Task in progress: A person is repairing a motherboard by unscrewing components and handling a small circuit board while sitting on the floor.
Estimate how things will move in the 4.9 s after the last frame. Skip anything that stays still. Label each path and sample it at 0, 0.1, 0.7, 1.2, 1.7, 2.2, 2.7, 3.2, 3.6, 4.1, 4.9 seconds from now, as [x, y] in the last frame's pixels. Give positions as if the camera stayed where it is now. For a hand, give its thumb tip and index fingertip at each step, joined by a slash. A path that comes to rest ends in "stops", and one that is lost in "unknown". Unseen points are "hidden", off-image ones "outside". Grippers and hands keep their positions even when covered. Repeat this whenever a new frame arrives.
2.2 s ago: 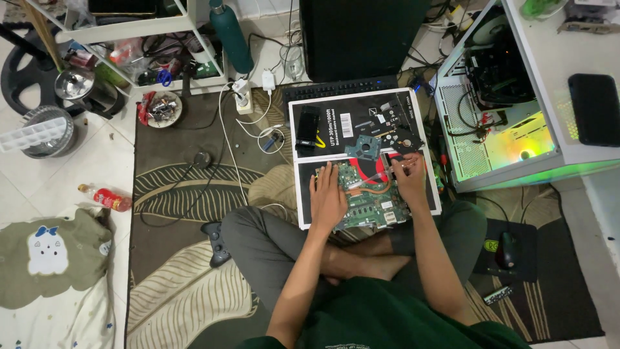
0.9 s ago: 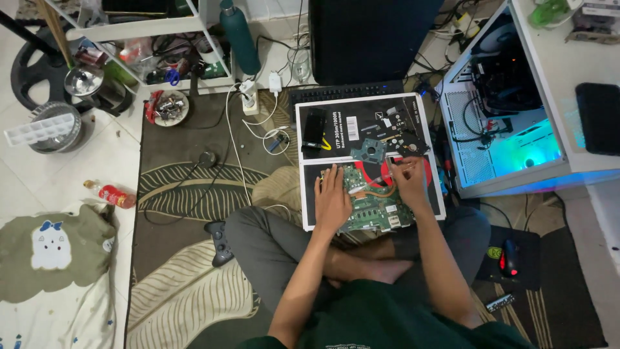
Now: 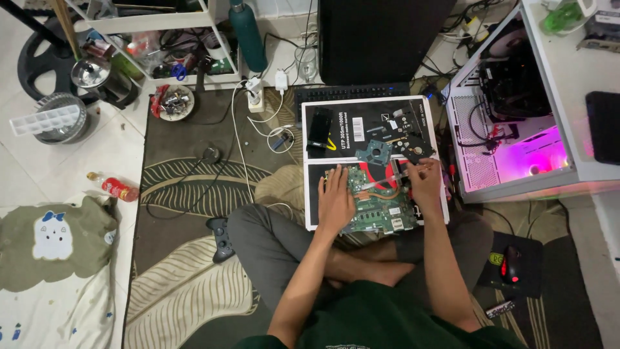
clear pink toothbrush: [398, 176] [388, 180] [388, 180] [388, 178] [392, 178] [392, 177] [392, 177] [386, 180] [400, 173] [388, 176] [392, 176]

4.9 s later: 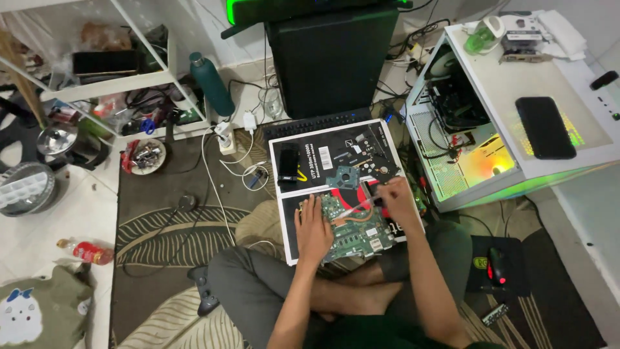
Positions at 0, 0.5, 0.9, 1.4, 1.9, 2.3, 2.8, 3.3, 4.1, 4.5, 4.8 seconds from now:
green laptop motherboard: [348, 228] [350, 226] [348, 226] [348, 233] [347, 236] [349, 238] [348, 239] [348, 239] [347, 239] [342, 228] [335, 215]
clear pink toothbrush: [365, 203] [358, 204] [352, 197] [356, 191] [357, 192] [357, 189] [356, 189] [356, 189] [352, 190] [374, 187] [392, 193]
left hand: [324, 218]/[320, 199] [326, 216]/[321, 197] [327, 217]/[323, 198] [329, 222]/[325, 201] [330, 225]/[324, 202] [332, 225]/[326, 203] [331, 226]/[325, 204] [329, 228]/[323, 205] [333, 226]/[321, 204] [333, 221]/[312, 197] [322, 208]/[314, 184]
right hand: [378, 188]/[382, 191] [368, 190]/[377, 184] [359, 185]/[369, 179] [366, 180]/[376, 175] [363, 179]/[372, 175] [361, 180]/[372, 175] [363, 175]/[372, 171] [363, 176]/[372, 172] [361, 180]/[370, 175] [390, 179]/[395, 173] [408, 178]/[417, 170]

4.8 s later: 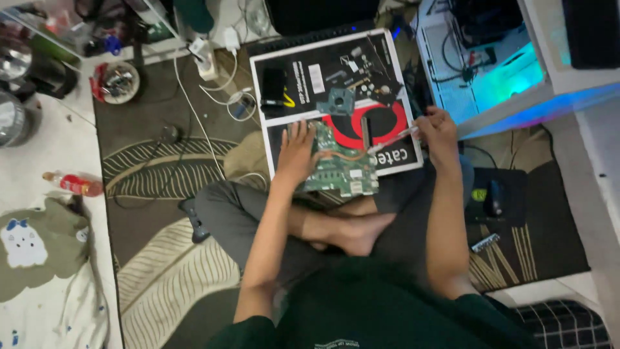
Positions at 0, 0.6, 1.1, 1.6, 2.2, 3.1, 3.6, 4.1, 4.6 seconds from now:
green laptop motherboard: [335, 161] [338, 181] [328, 187] [321, 181] stops
clear pink toothbrush: [398, 137] [389, 158] [383, 169] [387, 160] [380, 165] [387, 160] [385, 164] [387, 158] [388, 158]
left hand: [321, 153]/[312, 127] [385, 206]/[371, 172] [375, 210]/[365, 178] [363, 207]/[365, 176] [363, 207]/[365, 176] [367, 206]/[365, 176] [367, 206]/[368, 173] stops
right hand: [417, 120]/[428, 111] [400, 134]/[402, 124] [396, 145]/[400, 134] [406, 137]/[410, 132] [396, 140]/[401, 130] [408, 134]/[412, 126] [408, 138]/[411, 126] stops

